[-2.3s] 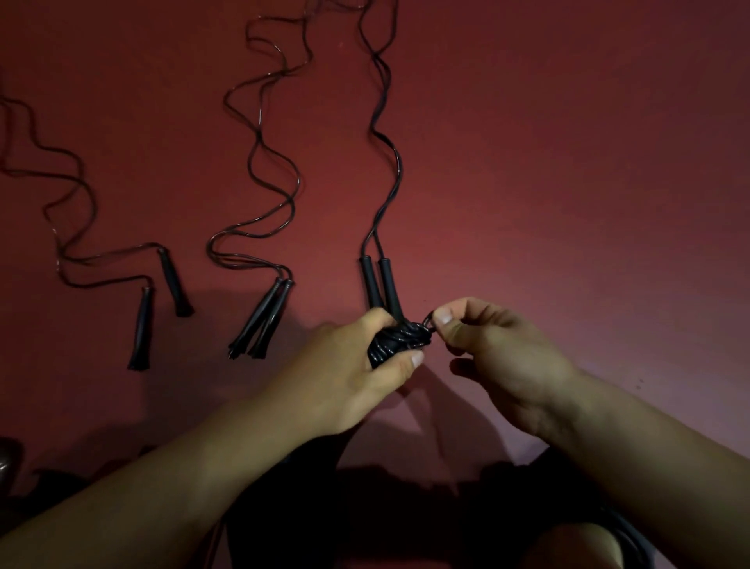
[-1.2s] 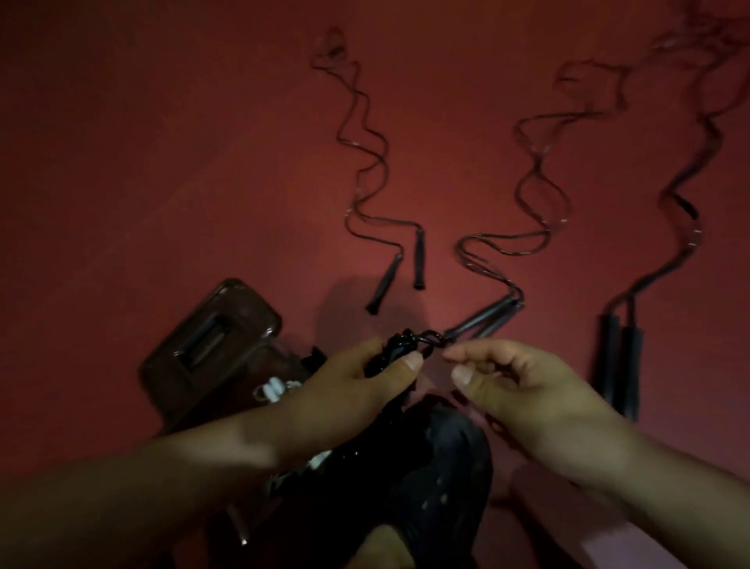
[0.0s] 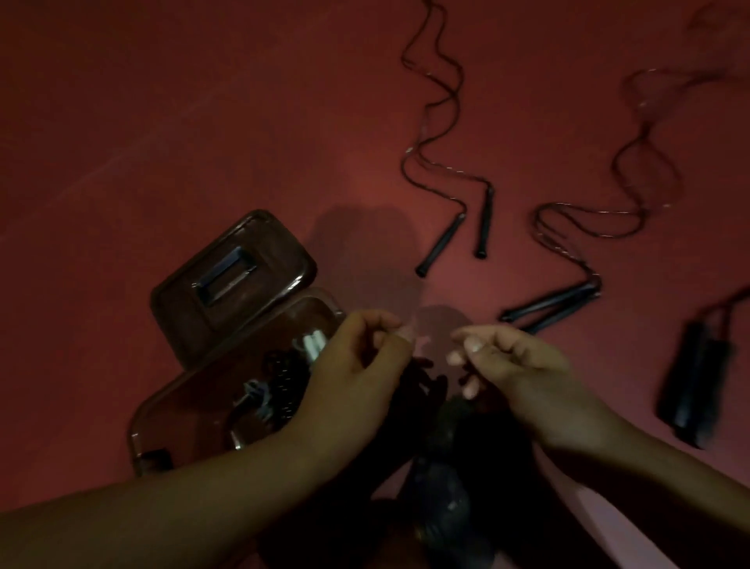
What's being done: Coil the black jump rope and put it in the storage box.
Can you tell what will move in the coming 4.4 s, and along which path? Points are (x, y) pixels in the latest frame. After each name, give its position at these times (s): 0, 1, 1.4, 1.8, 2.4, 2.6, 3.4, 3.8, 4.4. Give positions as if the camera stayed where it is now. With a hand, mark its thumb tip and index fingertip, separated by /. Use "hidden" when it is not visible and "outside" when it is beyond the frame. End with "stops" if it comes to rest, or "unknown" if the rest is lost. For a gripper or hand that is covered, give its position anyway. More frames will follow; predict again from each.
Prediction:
black jump rope with thick handles: (694, 381) (683, 391) (688, 441) (712, 437) outside outside outside outside (634, 399)
left hand: (406, 335)/(406, 331) (738, 412)/(714, 422) (708, 466)/(728, 471) outside outside outside outside outside (676, 413)/(668, 425)
right hand: (466, 340)/(449, 340) outside/(724, 405) outside/(712, 452) outside/(719, 459) outside outside outside outside outside

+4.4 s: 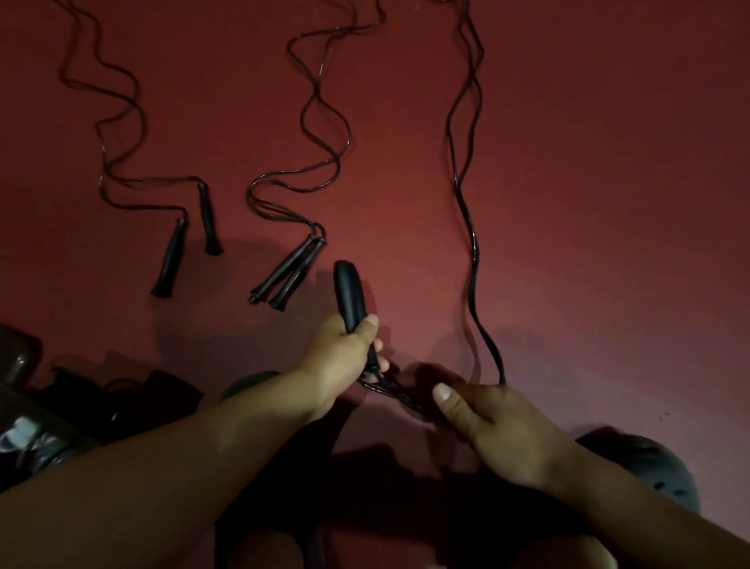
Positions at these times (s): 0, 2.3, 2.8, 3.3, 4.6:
black jump rope with thick handles: (356, 317) (394, 365) (409, 397) (423, 362) (367, 326)
right hand: (446, 385)/(450, 421) (480, 338)/(488, 349) (485, 318)/(488, 328) (475, 352)/(474, 356) (423, 379)/(433, 396)

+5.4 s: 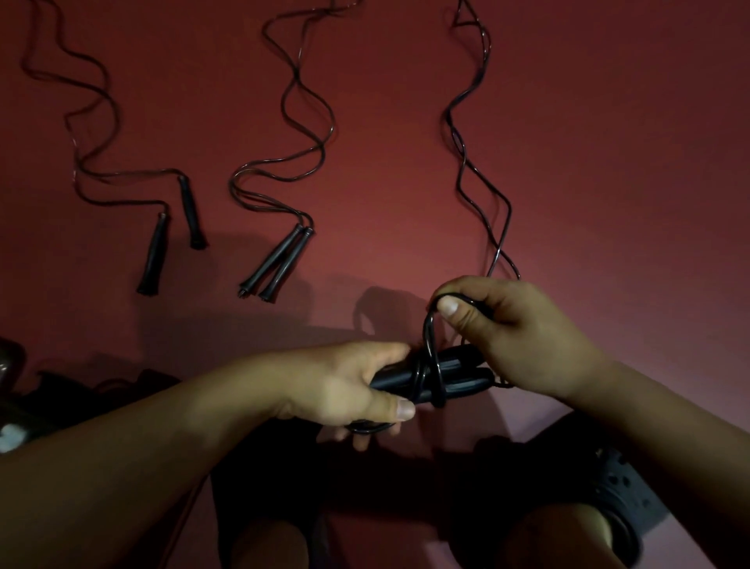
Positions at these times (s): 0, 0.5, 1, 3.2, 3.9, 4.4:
black jump rope with thick handles: (422, 378) (458, 407) (432, 318) (430, 325) (373, 301) (370, 320)
right hand: (440, 300)/(433, 316) (450, 325)/(448, 321) (436, 335)/(443, 359) (446, 336)/(460, 360) (423, 361)/(435, 370) (432, 344)/(439, 363)

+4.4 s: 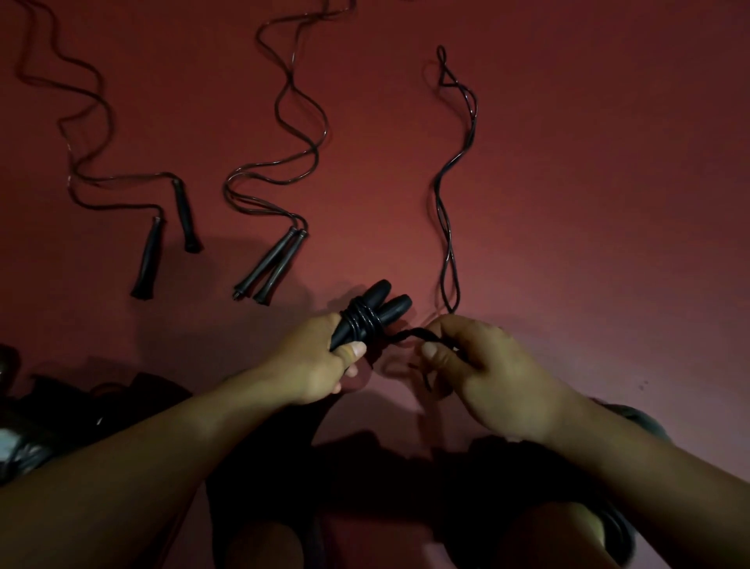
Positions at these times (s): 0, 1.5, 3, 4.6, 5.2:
black jump rope with thick handles: (362, 321) (433, 330) (372, 324) (466, 326) (379, 295)
left hand: (360, 340)/(362, 337) (424, 365)/(426, 358) (368, 349)/(364, 342) (456, 371)/(460, 364) (373, 319)/(371, 317)
right hand: (423, 344)/(430, 363) (445, 321)/(440, 332) (430, 324)/(437, 333) (425, 348)/(427, 341) (402, 355)/(405, 375)

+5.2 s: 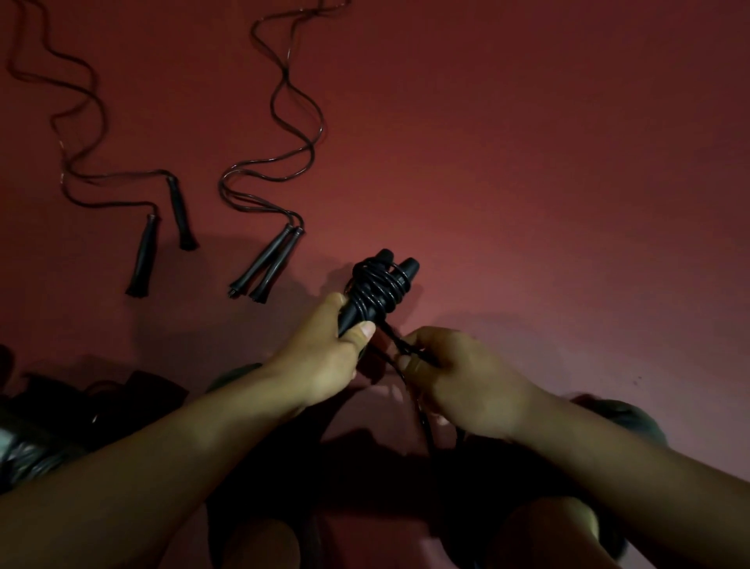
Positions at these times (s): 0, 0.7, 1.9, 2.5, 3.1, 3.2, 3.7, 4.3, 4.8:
black jump rope with thick handles: (375, 292) (387, 341) (458, 320) (394, 306) (397, 327) (396, 337) (446, 368) (445, 266) (404, 279)
left hand: (370, 316)/(368, 314) (383, 368)/(374, 358) (441, 354)/(429, 358) (383, 327)/(359, 335) (382, 343)/(370, 338) (386, 353)/(379, 344) (421, 376)/(411, 371) (408, 307)/(413, 307) (387, 298)/(388, 304)
right hand: (399, 352)/(401, 371) (393, 355)/(392, 361) (468, 331)/(480, 332) (399, 358)/(414, 390) (401, 358)/(405, 380) (403, 356)/(405, 375) (424, 325)/(451, 332) (427, 308)/(423, 343) (419, 333)/(429, 364)

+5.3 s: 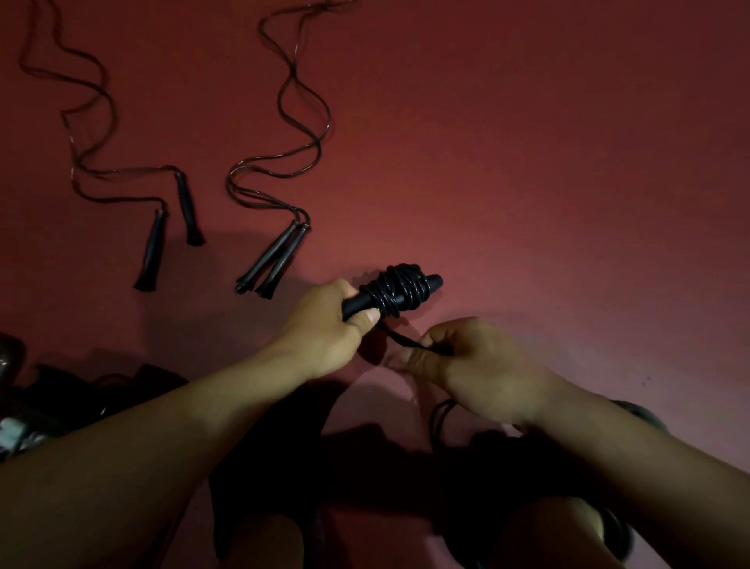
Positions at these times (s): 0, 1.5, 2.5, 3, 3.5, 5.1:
black jump rope with thick handles: (393, 292) (468, 304) (383, 323) (444, 362) (439, 345) (378, 353)
left hand: (374, 308)/(365, 313) (418, 316)/(420, 320) (367, 320)/(347, 324) (418, 332)/(407, 344) (394, 294)/(398, 286) (420, 340)/(422, 329)
right hand: (399, 347)/(418, 373) (444, 332)/(456, 343) (404, 335)/(411, 359) (448, 284)/(450, 314) (448, 289)/(441, 317) (428, 320)/(429, 344)

